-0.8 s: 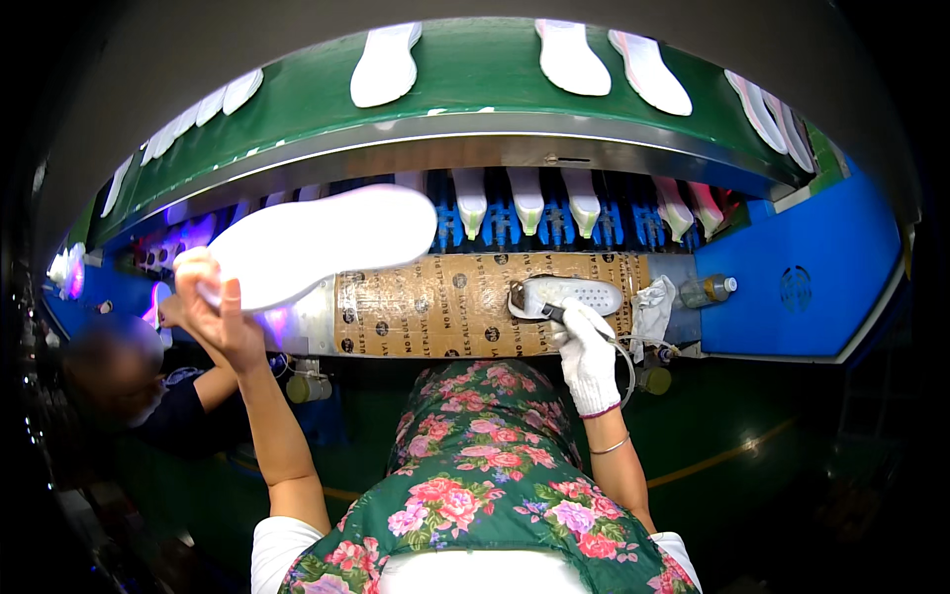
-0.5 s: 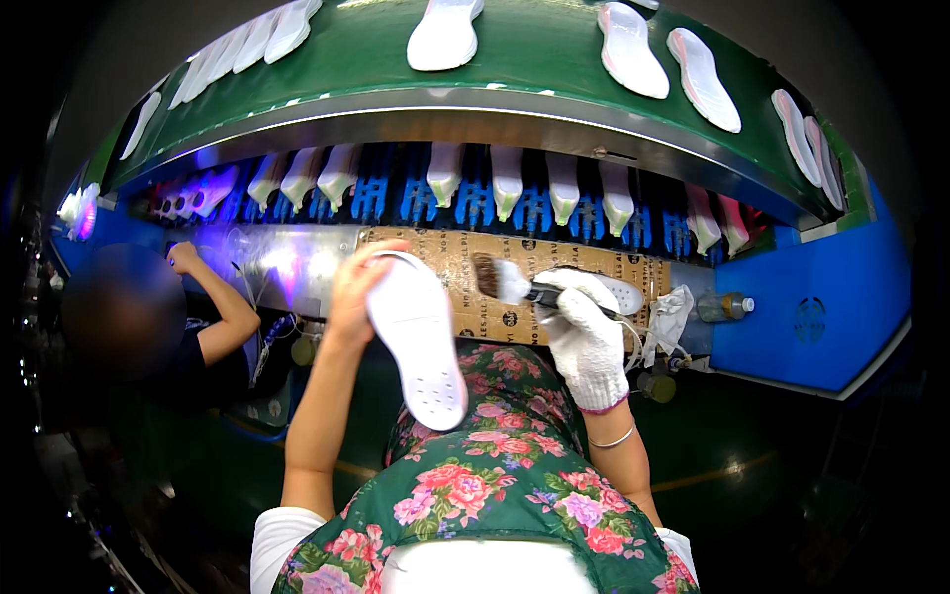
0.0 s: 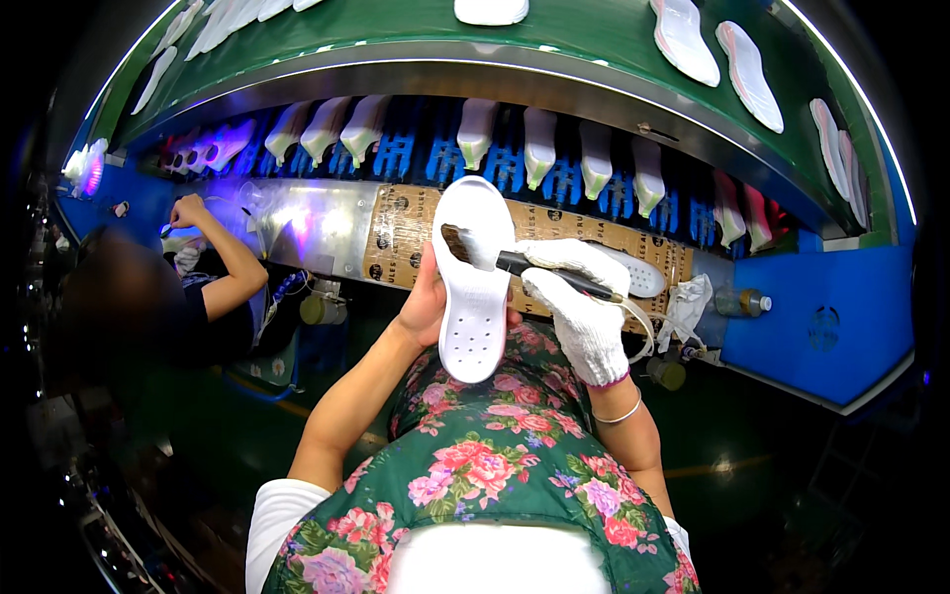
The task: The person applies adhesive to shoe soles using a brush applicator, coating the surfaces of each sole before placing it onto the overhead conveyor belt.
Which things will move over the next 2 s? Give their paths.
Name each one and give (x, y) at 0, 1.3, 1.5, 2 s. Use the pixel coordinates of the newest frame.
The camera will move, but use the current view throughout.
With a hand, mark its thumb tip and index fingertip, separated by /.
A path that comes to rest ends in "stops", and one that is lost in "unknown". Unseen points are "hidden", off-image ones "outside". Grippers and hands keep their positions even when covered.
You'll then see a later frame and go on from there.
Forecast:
white shoe sole: (475, 279) (473, 238) (444, 228) (417, 197)
adhesive brush applicator with hose: (508, 261) (472, 224) (478, 226) (445, 281)
left hand: (417, 236)/(513, 259) (377, 208)/(477, 183) (359, 202)/(458, 173) (342, 195)/(454, 175)
right hand: (528, 279)/(530, 247) (476, 274)/(465, 261) (480, 277)/(469, 259) (469, 315)/(457, 297)

